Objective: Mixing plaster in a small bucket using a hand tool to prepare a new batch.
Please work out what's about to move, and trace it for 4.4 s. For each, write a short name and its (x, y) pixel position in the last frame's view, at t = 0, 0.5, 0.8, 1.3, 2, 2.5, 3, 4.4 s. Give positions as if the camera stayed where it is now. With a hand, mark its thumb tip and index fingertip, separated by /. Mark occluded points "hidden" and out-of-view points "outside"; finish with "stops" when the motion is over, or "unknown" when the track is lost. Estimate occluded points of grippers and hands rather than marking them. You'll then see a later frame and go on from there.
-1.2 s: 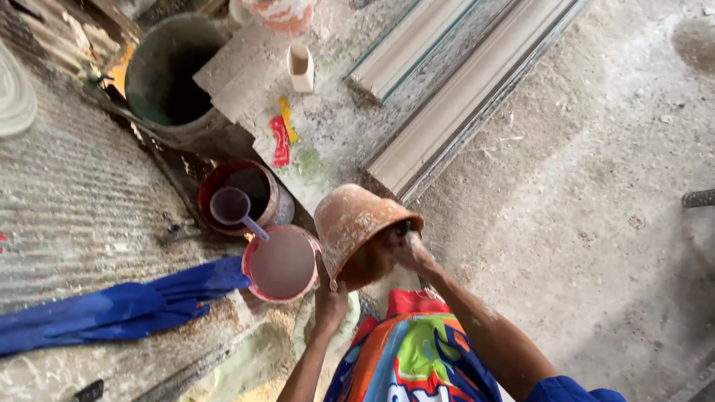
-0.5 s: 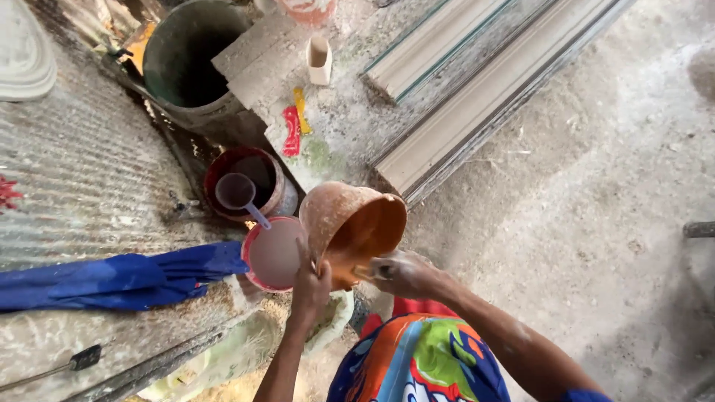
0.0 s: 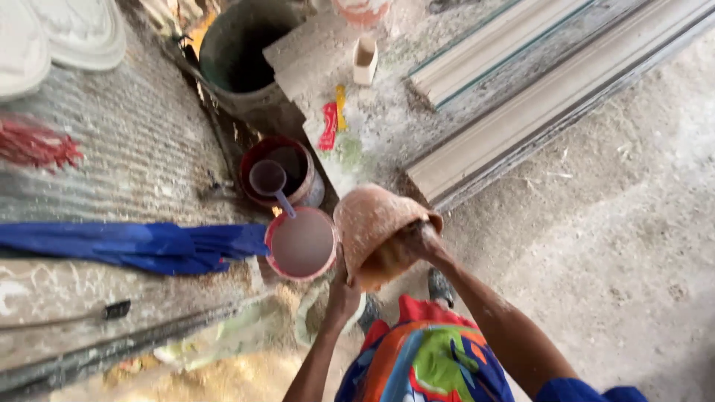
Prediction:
orange plaster-stained bucket: (382, 236) (382, 234) (392, 225) (382, 234) (380, 236) (387, 228) (384, 237) (385, 233)
wide paintbrush with dark handle: (397, 248) (429, 231) (428, 253) (403, 238) (402, 261) (435, 254) (398, 237) (447, 255)
left hand: (358, 277)/(341, 242) (364, 278)/(343, 247) (370, 267)/(357, 247) (366, 273)/(347, 240) (364, 281)/(340, 250) (368, 272)/(348, 249) (367, 279)/(343, 247) (376, 279)/(351, 260)
right hand: (397, 232)/(407, 238) (416, 234)/(417, 231) (433, 257)/(429, 256) (394, 234)/(397, 231) (406, 249)/(404, 250) (426, 263)/(424, 263) (393, 239)/(395, 234) (439, 262)/(438, 256)

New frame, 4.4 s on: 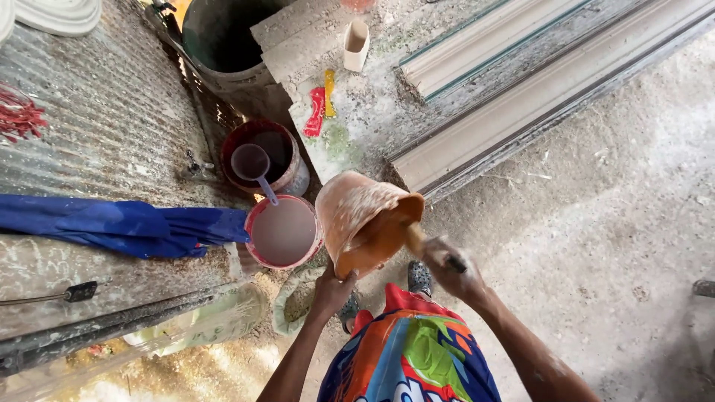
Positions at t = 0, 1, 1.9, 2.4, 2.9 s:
orange plaster-stained bucket: (366, 222) (365, 227) (354, 224) (351, 227) (349, 212)
wide paintbrush with dark handle: (427, 246) (386, 265) (377, 235) (403, 223) (458, 240)
left hand: (355, 268)/(331, 248) (344, 264)/(321, 240) (343, 251)/(320, 230) (334, 264)/(309, 248) (311, 236)/(301, 230)
right hand: (419, 252)/(418, 246) (391, 256)/(394, 262) (373, 237)/(373, 235) (390, 225)/(391, 219) (456, 246)/(455, 244)

